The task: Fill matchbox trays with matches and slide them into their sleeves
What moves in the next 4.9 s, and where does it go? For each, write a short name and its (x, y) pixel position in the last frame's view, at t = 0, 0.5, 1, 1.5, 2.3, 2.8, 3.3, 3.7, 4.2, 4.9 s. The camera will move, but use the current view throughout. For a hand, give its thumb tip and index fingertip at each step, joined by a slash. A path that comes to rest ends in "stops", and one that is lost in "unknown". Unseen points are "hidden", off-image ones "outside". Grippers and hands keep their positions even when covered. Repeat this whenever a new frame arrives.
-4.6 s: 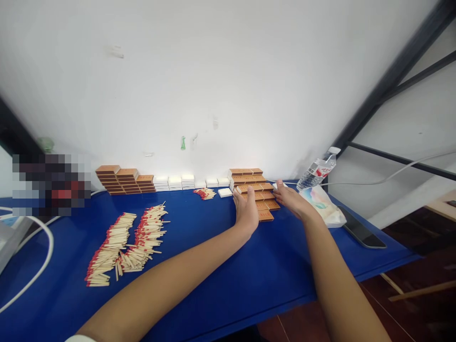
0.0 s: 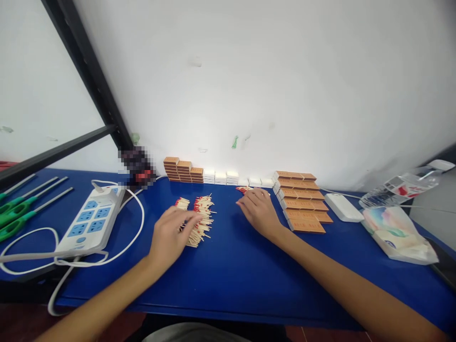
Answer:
white matchbox tray: (243, 181) (235, 179) (231, 218) (232, 218) (228, 222) (226, 223) (224, 226) (224, 226) (225, 227) (228, 229)
left hand: (200, 216)/(201, 218) (193, 192)/(194, 192) (220, 227)/(221, 223) (226, 242)/(232, 221) (223, 240)/(225, 231) (219, 236)/(224, 231) (219, 237)/(223, 232) (217, 237)/(222, 232) (218, 235)/(224, 232) (222, 241)/(223, 238)
right hand: (239, 201)/(238, 204) (235, 176)/(233, 178) (232, 222)/(233, 220) (263, 195)/(259, 194) (252, 198)/(251, 186) (246, 195)/(245, 190) (244, 197)/(244, 188) (243, 201)/(242, 194) (258, 204)/(256, 203) (253, 208)/(253, 211)

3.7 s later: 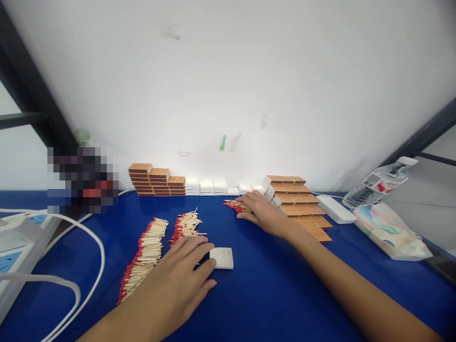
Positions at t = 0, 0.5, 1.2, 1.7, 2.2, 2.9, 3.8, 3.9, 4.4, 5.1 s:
white matchbox tray: (222, 257) (225, 261) (229, 263) (225, 265) stops
red-tipped match: hidden hidden (249, 224) (248, 224) (243, 233) (226, 270) stops
left hand: (212, 275)/(218, 265) (213, 273)/(221, 266) (220, 282)/(221, 275) (220, 281)/(217, 273) (222, 280)/(218, 255) (218, 271)/(218, 261) stops
right hand: (237, 215)/(234, 206) (257, 218)/(253, 216) (251, 223)/(251, 226) (250, 222)/(253, 228) (245, 232)/(246, 236) (230, 266)/(230, 273) (253, 221)/(250, 223) (253, 221)/(251, 225) (253, 225)/(256, 228) (254, 225)/(255, 228)

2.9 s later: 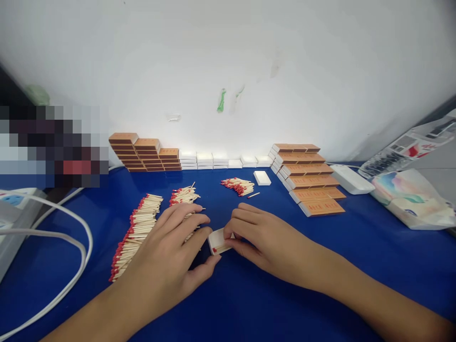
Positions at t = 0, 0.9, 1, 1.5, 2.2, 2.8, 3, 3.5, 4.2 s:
white matchbox tray: (220, 241) (220, 239) (222, 241) (220, 239) (220, 241) (218, 237) (218, 236) (207, 217) (210, 221)
red-tipped match: (222, 247) (222, 247) (222, 247) (222, 247) (222, 247) (222, 247) (222, 247) (209, 226) (212, 230)
pair of red-tipped matches: hidden (249, 196) (249, 198) (250, 199) (249, 203) (238, 234) (238, 234) (229, 237) (238, 228)
left hand: (214, 247)/(214, 237) (212, 246)/(214, 234) (211, 246)/(214, 233) (212, 247)/(213, 233) (212, 249)/(213, 234) (209, 244)/(211, 230) (210, 244)/(210, 230) (198, 226)/(199, 213) (202, 231)/(201, 218)
right hand: (227, 241)/(228, 249) (255, 194)/(251, 196) (254, 194)/(252, 198) (254, 198)/(257, 202) (255, 199)/(257, 202) (247, 204)/(248, 211) (244, 209)/(247, 215) (225, 239)/(234, 235) (250, 220)/(255, 228)

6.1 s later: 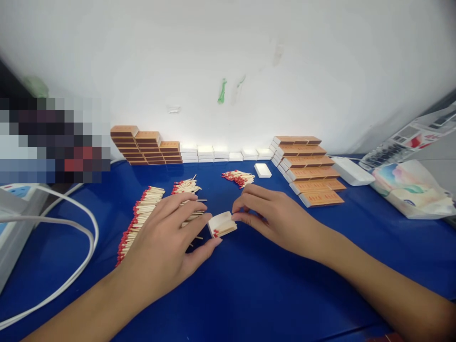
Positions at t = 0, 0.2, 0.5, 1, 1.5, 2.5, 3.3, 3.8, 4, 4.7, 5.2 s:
red-tipped match: hidden hidden hidden hidden (247, 186) (224, 228) (225, 233) (225, 233) (225, 233) (225, 233) hidden
red-tipped match: hidden hidden hidden hidden hidden hidden (248, 186) (248, 187) (248, 188) (232, 208) (223, 230)
right hand: (235, 214)/(235, 216) (235, 219)/(233, 221) (236, 225)/(233, 226) (236, 221)/(236, 223) (255, 185)/(254, 189) (230, 218)/(229, 224) (255, 184)/(254, 186) (254, 185)/(252, 186) (254, 185)/(251, 186) (239, 204)/(237, 209) (256, 183)/(250, 185)

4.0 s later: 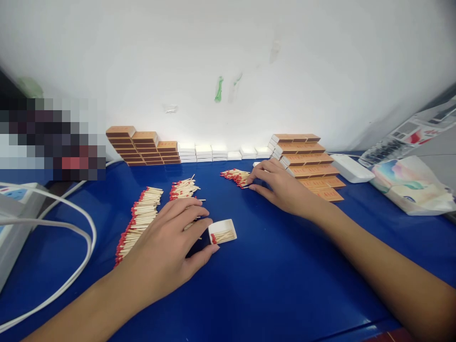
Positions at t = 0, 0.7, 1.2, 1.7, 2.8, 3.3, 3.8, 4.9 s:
red-tipped match: (246, 187) (230, 208) (220, 230) hidden hidden hidden hidden hidden
red-tipped match: hidden hidden hidden (245, 188) (221, 234) hidden hidden hidden
right hand: (252, 184)/(249, 185) (237, 204)/(235, 209) (254, 182)/(248, 185) (253, 184)/(253, 187) (254, 184)/(254, 188) (251, 186)/(251, 187) stops

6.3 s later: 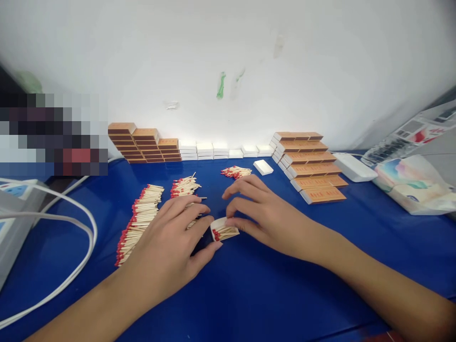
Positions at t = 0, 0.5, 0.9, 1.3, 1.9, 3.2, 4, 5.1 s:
red-tipped match: hidden (245, 184) (245, 185) (245, 187) (233, 206) (222, 228) hidden hidden
red-tipped match: hidden hidden hidden hidden hidden hidden (246, 184) (222, 228)
right hand: (230, 217)/(229, 223) (258, 181)/(253, 183) (254, 184)/(255, 189) (251, 185)/(252, 187) (241, 202)/(241, 205) (257, 180)/(251, 180) (253, 183)/(253, 188) (254, 181)/(248, 181)

